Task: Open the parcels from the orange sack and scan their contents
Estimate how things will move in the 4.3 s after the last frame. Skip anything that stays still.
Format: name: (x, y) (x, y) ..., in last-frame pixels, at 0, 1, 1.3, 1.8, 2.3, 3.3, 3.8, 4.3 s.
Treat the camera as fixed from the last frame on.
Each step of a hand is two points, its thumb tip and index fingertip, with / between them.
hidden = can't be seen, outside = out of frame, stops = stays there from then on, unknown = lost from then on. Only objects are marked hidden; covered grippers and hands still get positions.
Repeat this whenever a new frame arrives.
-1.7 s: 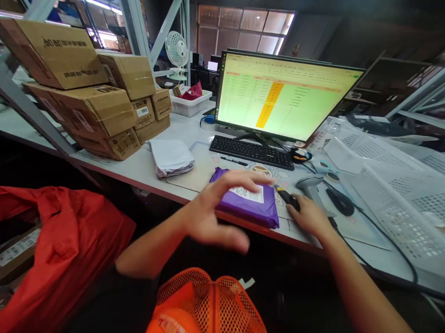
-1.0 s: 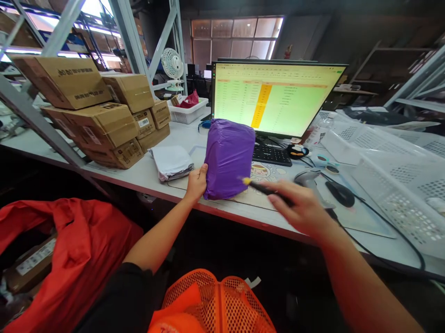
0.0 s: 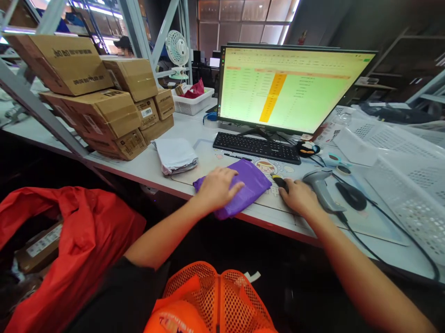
purple plastic mailer: (236, 188) (233, 196) (233, 196) (237, 194) (238, 206) hidden hidden hidden
pale blue shrink-wrapped box: hidden hidden hidden (226, 188) (217, 206) (359, 282) (230, 171) (236, 170)
left hand: (239, 181)/(234, 174) (233, 193)/(225, 188) (233, 194)/(222, 201) (236, 209)/(218, 217) (212, 234)/(213, 236) (274, 270)/(262, 204) (217, 167)/(207, 154) (224, 171)/(220, 162)
right hand: (280, 187)/(284, 183) (228, 174)/(231, 173) (222, 184)/(222, 171) (225, 168)/(228, 170) (224, 173)/(225, 177) unknown

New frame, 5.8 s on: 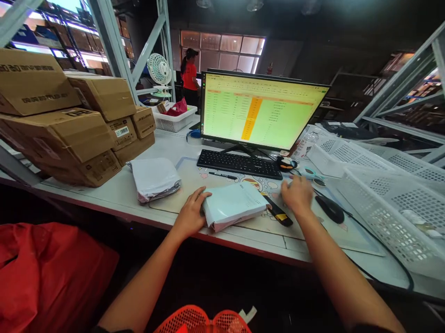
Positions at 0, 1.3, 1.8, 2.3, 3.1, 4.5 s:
pale blue shrink-wrapped box: (234, 204) (393, 262) hidden hidden hidden hidden
grey barcode scanner: (298, 188) (302, 202) (302, 202) (302, 202) (302, 202) (304, 175)
white plastic mailer: (156, 178) (156, 178) (156, 178) (157, 176) (164, 175) (227, 200)
left hand: (204, 213)/(211, 196) (206, 211)/(201, 195) unknown
right hand: (283, 181)/(287, 178) outside outside (321, 205)/(324, 196) (320, 207)/(322, 199) (292, 183)/(311, 189)

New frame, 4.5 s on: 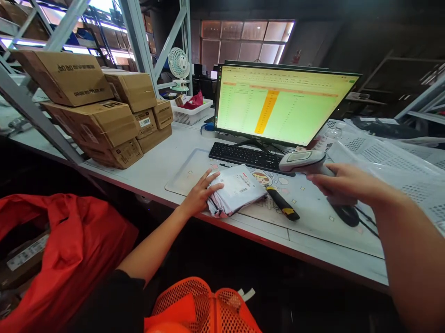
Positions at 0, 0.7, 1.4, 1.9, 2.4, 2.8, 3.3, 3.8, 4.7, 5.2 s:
black and yellow utility knife: (282, 203) (282, 203) (282, 203) (284, 204) (234, 174) (263, 204) (289, 212) (294, 220) stops
grey barcode scanner: (309, 165) (309, 187) (308, 200) stops
white plastic mailer: (235, 190) (221, 175) (222, 176) (223, 176) (224, 185) (227, 184) (221, 194) (222, 193) (221, 192) (214, 205)
left hand: (211, 193)/(223, 186) (208, 180)/(205, 177) (209, 180)/(206, 179) (209, 180)/(206, 178) (209, 179)/(211, 181) (209, 180)/(208, 186) (207, 191)/(198, 182) (232, 197)/(226, 195) (234, 203)/(224, 203) (221, 240)/(216, 234)

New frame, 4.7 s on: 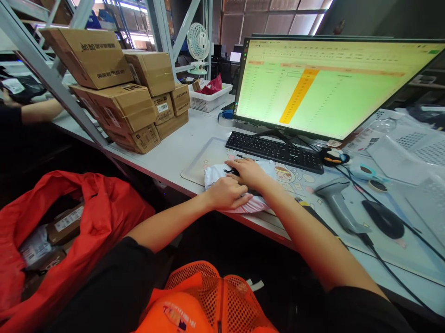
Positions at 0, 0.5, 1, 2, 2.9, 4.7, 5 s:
white plastic mailer: (240, 185) (234, 197) (223, 216) (205, 240) (209, 243) hidden hidden
pale blue shrink-wrapped box: hidden (232, 190) (221, 215) (212, 286) (215, 284) (241, 177) (243, 178)
left hand: (252, 198)/(240, 196) (237, 234)/(231, 227) (190, 205)/(205, 197) (202, 298)/(212, 256) (201, 291)/(210, 272) (225, 168)/(214, 160) (226, 171)/(215, 161)
right hand: (228, 175)/(227, 164) (230, 165)/(234, 170) (239, 186)/(248, 199) (226, 261)/(229, 279) (223, 271)/(220, 255) (413, 240)/(424, 236) (327, 204)/(347, 201)

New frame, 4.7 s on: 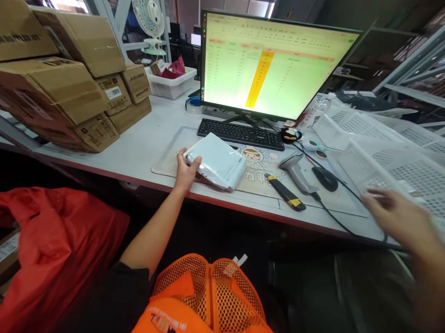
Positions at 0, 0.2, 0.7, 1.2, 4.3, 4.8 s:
grey barcode scanner: (298, 173) (296, 167) (279, 155) (296, 162) hidden hidden
orange sack: (56, 254) (56, 254) (56, 254) (56, 254) outside outside
left hand: (199, 155)/(186, 148) (201, 158)/(188, 149) (202, 158)/(190, 150) (202, 158)/(192, 151) (107, 233)/(103, 237) (62, 241)/(54, 243)
right hand: (344, 188)/(350, 184) (289, 174)/(303, 168) (277, 167)/(283, 169) (289, 164)/(300, 164) unknown

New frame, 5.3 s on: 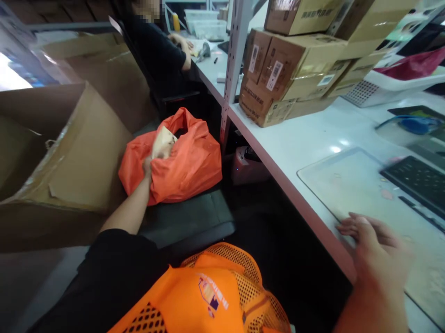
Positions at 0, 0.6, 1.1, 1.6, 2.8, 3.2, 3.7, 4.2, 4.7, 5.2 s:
yellow padded envelope: (163, 144) (421, 252) (443, 256) (417, 261) (415, 256) (442, 282) outside outside (425, 273) (423, 279)
left hand: (154, 143)/(149, 142) (375, 248)/(409, 244) (428, 276)/(441, 240) (363, 254)/(351, 251) (442, 325)/outside outside unknown
right hand: (352, 215)/(350, 214) outside outside outside/(440, 248) outside outside unknown

